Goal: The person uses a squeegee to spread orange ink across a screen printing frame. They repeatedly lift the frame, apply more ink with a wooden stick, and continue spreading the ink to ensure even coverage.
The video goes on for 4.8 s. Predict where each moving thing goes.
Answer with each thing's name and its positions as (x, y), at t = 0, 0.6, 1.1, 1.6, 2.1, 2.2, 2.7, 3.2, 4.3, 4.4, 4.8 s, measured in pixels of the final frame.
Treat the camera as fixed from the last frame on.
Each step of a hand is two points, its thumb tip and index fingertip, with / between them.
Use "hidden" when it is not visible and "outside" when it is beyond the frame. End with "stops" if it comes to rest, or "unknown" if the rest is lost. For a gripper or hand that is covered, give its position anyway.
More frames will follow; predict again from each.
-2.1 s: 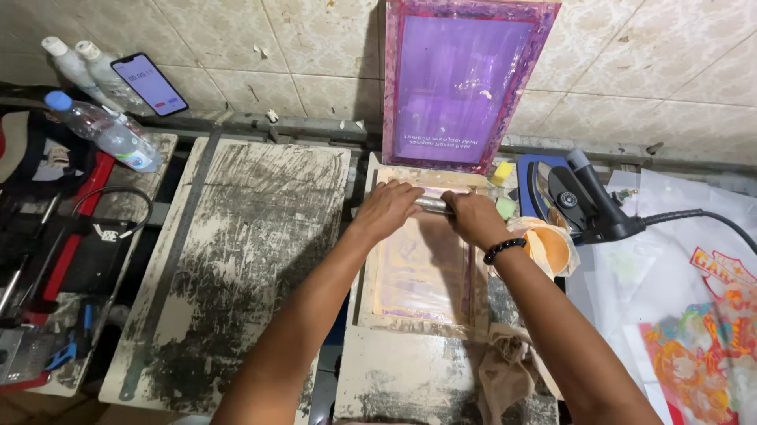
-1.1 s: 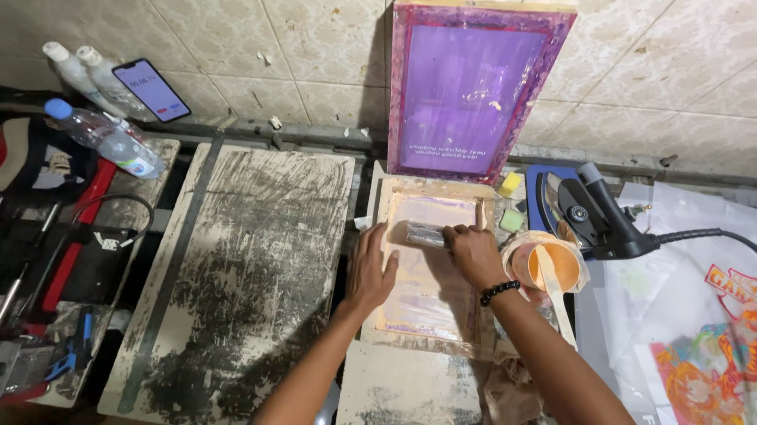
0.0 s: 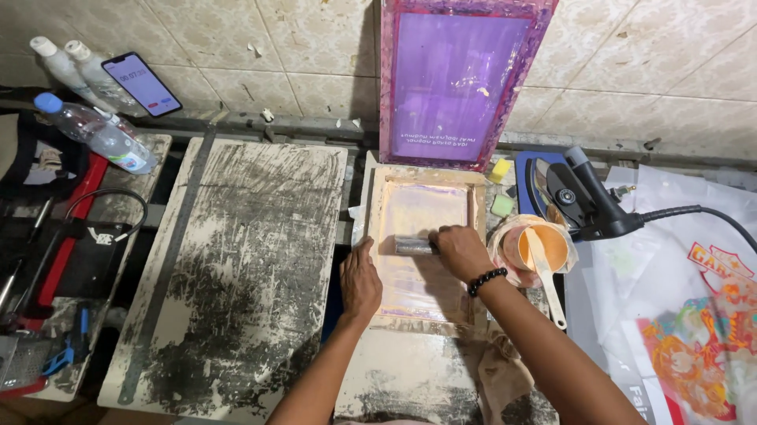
metal-handled squeegee: (427, 246) (426, 253) (421, 224) (423, 220) (423, 209) (422, 207) (426, 249) (426, 246) (421, 231) (423, 250) (421, 208)
right hand: (445, 250)/(441, 250) (441, 256)/(435, 256) (436, 229)/(434, 230) (437, 227)/(432, 227) (438, 222)/(436, 218) (437, 215)/(435, 214) (440, 260)/(440, 256) (439, 250)/(435, 248) (432, 240)/(427, 232) (435, 256)/(428, 249) (436, 215)/(434, 214)

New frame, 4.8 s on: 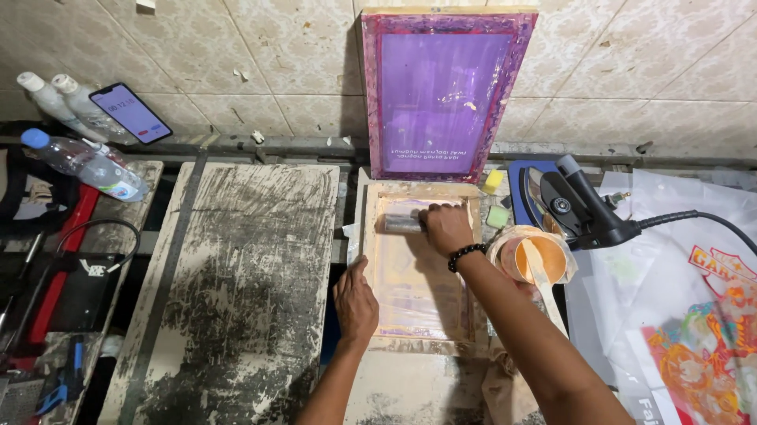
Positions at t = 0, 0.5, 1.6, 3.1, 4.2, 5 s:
metal-handled squeegee: (416, 222) (420, 285) (416, 251) (421, 274) (418, 235) (418, 265)
right hand: (432, 229)/(429, 228) (439, 291)/(441, 290) (435, 258)/(433, 263) (434, 281)/(437, 281) (433, 234)/(430, 239) (432, 269)/(421, 263)

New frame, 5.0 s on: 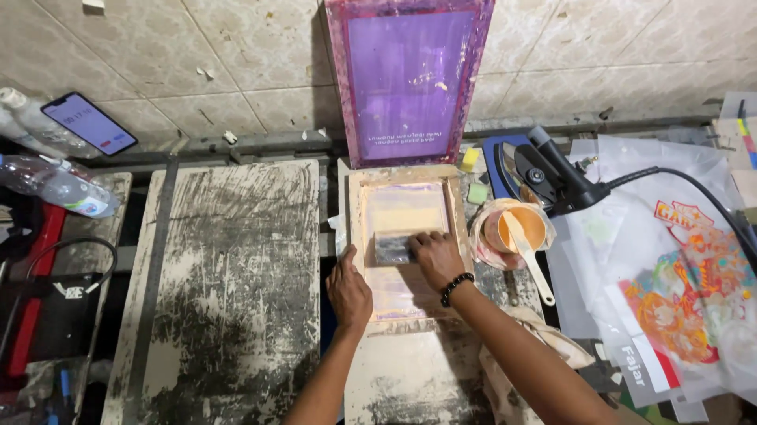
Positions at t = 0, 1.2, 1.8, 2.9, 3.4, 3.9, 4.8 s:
metal-handled squeegee: (407, 248) (404, 227) (400, 212) (403, 213) (406, 252) (405, 226) (403, 223)
right hand: (421, 251)/(409, 246) (416, 232)/(408, 228) (419, 217)/(418, 217) (417, 218)/(416, 219) (429, 257)/(427, 256) (419, 234)/(417, 233) (420, 225)/(421, 223)

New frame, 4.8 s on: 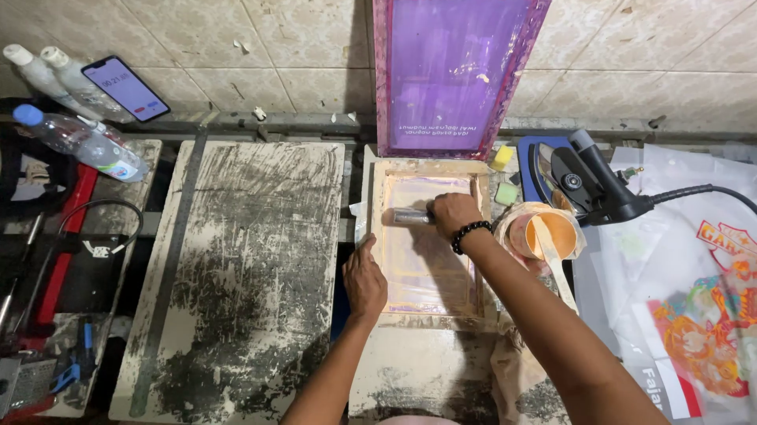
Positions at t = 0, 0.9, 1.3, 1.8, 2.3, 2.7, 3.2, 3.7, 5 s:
metal-handled squeegee: (425, 216) (431, 286) (448, 241) (462, 249) (462, 268) (485, 273) (505, 279) (543, 260) (468, 277)
left hand: (367, 257)/(376, 239) (365, 259)/(376, 238) (365, 259)/(374, 239) (371, 260)/(373, 243) (430, 295)/(410, 285) (385, 344)/(385, 306) (387, 328)/(387, 312) (387, 319)/(381, 308) (380, 278)/(374, 257)
right hand: (443, 220)/(444, 218) (444, 295)/(448, 284) (456, 263)/(459, 252) (472, 264)/(479, 254) (451, 280)/(448, 279) (478, 288)/(479, 295) (498, 297)/(498, 298) (534, 287)/(541, 284) (475, 286)/(486, 284)

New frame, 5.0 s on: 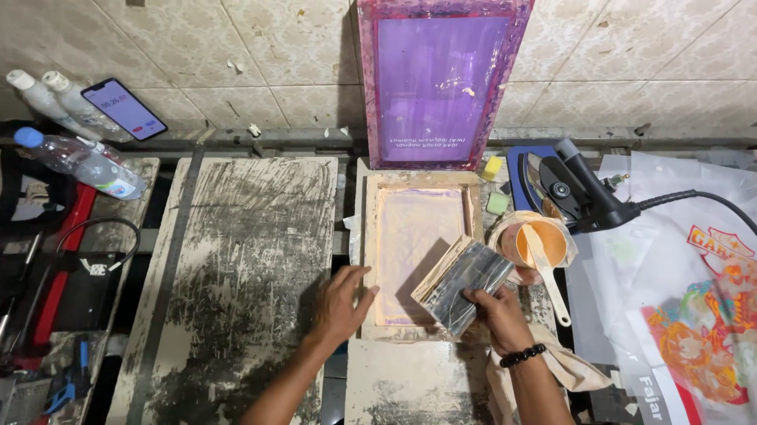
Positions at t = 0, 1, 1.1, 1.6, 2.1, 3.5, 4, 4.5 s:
metal-handled squeegee: (462, 286) (459, 295) (456, 297) (467, 301) (476, 299) (460, 323) (462, 318) (459, 314)
purple screen printing frame: (436, 89) (442, 94) (443, 95) (448, 81) (376, 140) (245, 282) (257, 284) (260, 284)
left hand: (375, 288)/(369, 267) (429, 38)/(416, 12) (433, 44)/(426, 8) (426, 44)/(425, 3) (299, 159)/(299, 119) (198, 363)/(200, 353) (222, 382)/(224, 348) (232, 374)/(223, 325)
right hand: (470, 294)/(481, 292) (468, 303)/(498, 307) (465, 305)/(494, 307) (475, 310)/(494, 307) (487, 311)/(493, 309) (473, 332)/(484, 331) (475, 325)/(493, 325) (469, 321)/(481, 315)

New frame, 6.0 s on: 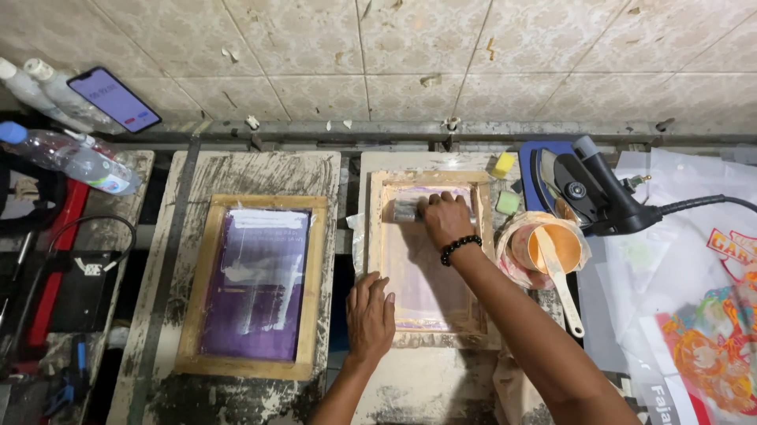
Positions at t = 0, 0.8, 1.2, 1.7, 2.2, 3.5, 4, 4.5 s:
metal-handled squeegee: (428, 210) (428, 245) (424, 217) (426, 265) (429, 247) (426, 230) (430, 292) (428, 251)
right hand: (429, 217)/(425, 209) (423, 261)/(418, 243) (421, 214)/(423, 218) (432, 268)/(434, 269) (431, 250)/(433, 252) (428, 232)/(428, 233) (431, 285)/(435, 290) (435, 262)/(421, 252)

